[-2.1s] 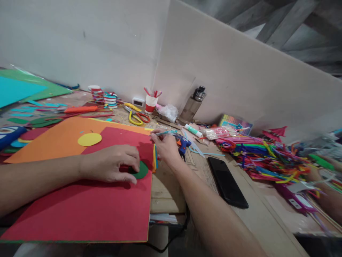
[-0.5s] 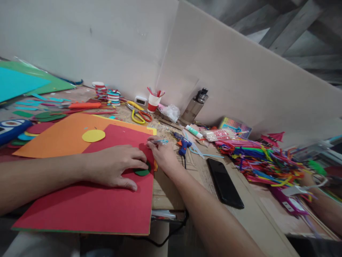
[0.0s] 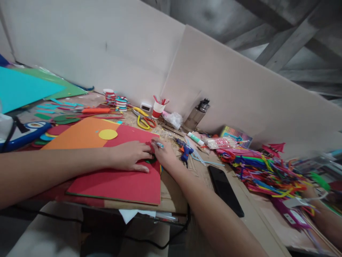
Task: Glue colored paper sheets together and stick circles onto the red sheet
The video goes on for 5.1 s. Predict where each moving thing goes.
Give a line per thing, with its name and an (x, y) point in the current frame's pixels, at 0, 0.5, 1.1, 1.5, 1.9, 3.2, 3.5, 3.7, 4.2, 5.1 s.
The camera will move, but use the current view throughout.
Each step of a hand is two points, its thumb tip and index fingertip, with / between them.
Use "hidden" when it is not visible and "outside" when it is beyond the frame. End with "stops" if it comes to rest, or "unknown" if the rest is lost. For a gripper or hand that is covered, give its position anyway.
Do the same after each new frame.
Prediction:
light blue pen: (159, 145) (173, 139) (172, 139) (172, 139) (172, 139) (175, 141) (173, 141) stops
left hand: (149, 171)/(154, 161) (148, 164)/(152, 160) (149, 167)/(154, 163) (148, 168)/(153, 163) (147, 168)/(153, 164) (147, 167)/(153, 162) (148, 166)/(154, 162) (147, 166)/(154, 162) (148, 167)/(154, 162) (148, 169)/(154, 163)
right hand: (153, 143)/(149, 145) (165, 137)/(162, 135) (164, 138)/(160, 137) (164, 138)/(160, 137) (164, 138)/(160, 136) (163, 141)/(160, 147) (162, 142)/(159, 147) stops

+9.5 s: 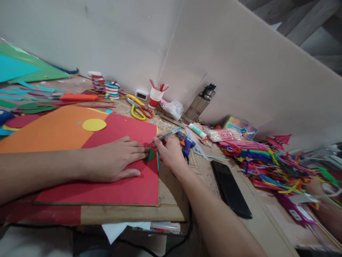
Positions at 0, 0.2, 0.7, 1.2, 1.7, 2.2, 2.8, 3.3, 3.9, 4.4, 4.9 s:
light blue pen: (167, 135) (167, 135) (165, 137) (166, 136) (166, 137) (166, 137) (165, 135) (164, 136) (162, 136) stops
left hand: (141, 173)/(150, 159) (142, 173)/(151, 158) (142, 173)/(150, 158) (142, 173)/(150, 158) (142, 173)/(150, 157) (144, 175)/(154, 160) (145, 174)/(153, 159) (144, 174)/(154, 160) (142, 170)/(148, 161) (140, 172)/(148, 162) (138, 163)/(141, 162)
right hand: (155, 138)/(154, 146) (155, 139)/(154, 147) (153, 140)/(152, 147) (154, 141)/(152, 147) (156, 142)/(154, 147) (157, 143)/(157, 148) (157, 145)/(158, 152) (156, 147)/(157, 154) (153, 150)/(157, 159) stops

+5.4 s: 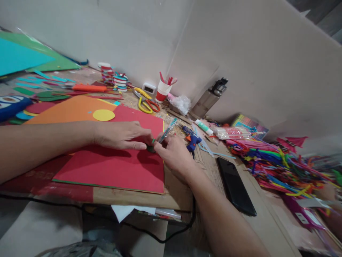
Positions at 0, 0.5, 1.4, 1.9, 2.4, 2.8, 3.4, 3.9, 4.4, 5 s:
light blue pen: (167, 131) (166, 132) (166, 133) (178, 127) (173, 133) (174, 133) (181, 127) (175, 130) stops
left hand: (146, 149)/(149, 147) (147, 143)/(149, 145) (147, 143)/(150, 143) (147, 151)/(152, 152) (151, 160)/(154, 154) (161, 179)/(157, 153) (161, 175)/(156, 151) (161, 179)/(157, 151) (161, 180)/(159, 150) (161, 179)/(160, 150)
right hand: (156, 144)/(159, 152) (153, 143)/(156, 153) (152, 143)/(152, 151) (163, 136)/(164, 144) (161, 135)/(158, 139) (162, 136)/(158, 139) (165, 127)/(162, 132) (162, 131)/(159, 138) stops

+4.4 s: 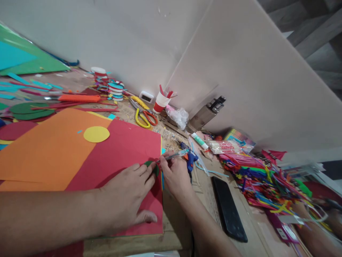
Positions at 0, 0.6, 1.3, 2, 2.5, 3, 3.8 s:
light blue pen: (175, 156) (173, 156) (168, 156) (165, 154) (164, 154) (172, 153) (189, 169)
left hand: (159, 218)/(157, 175) (160, 216)/(158, 175) (158, 222)/(156, 176) (157, 223)/(155, 176) (157, 223)/(155, 176) (157, 222)/(154, 178) (149, 164)/(151, 164)
right hand: (162, 156)/(160, 164) (160, 157)/(158, 164) (156, 156)/(152, 162) (151, 157)/(147, 164) (151, 156)/(149, 163) (158, 153)/(155, 159) (175, 163)/(168, 166)

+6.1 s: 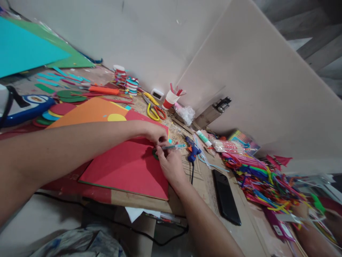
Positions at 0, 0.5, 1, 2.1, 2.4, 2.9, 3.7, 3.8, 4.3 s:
light blue pen: (172, 147) (172, 147) (178, 148) (171, 147) (171, 148) (172, 149) (197, 146) stops
left hand: (156, 145)/(157, 146) (156, 146)/(157, 148) (158, 148)/(159, 149) (153, 145)/(156, 145) (154, 147)/(156, 146) (155, 150)/(157, 150) (157, 150)/(160, 149) stops
right hand: (159, 146)/(155, 149) (158, 148)/(154, 153) (165, 145)/(160, 150) (157, 147)/(154, 148) (157, 148)/(153, 151) (158, 150)/(155, 155) (185, 140)/(181, 142) (184, 141)/(180, 143) (183, 143)/(178, 148)

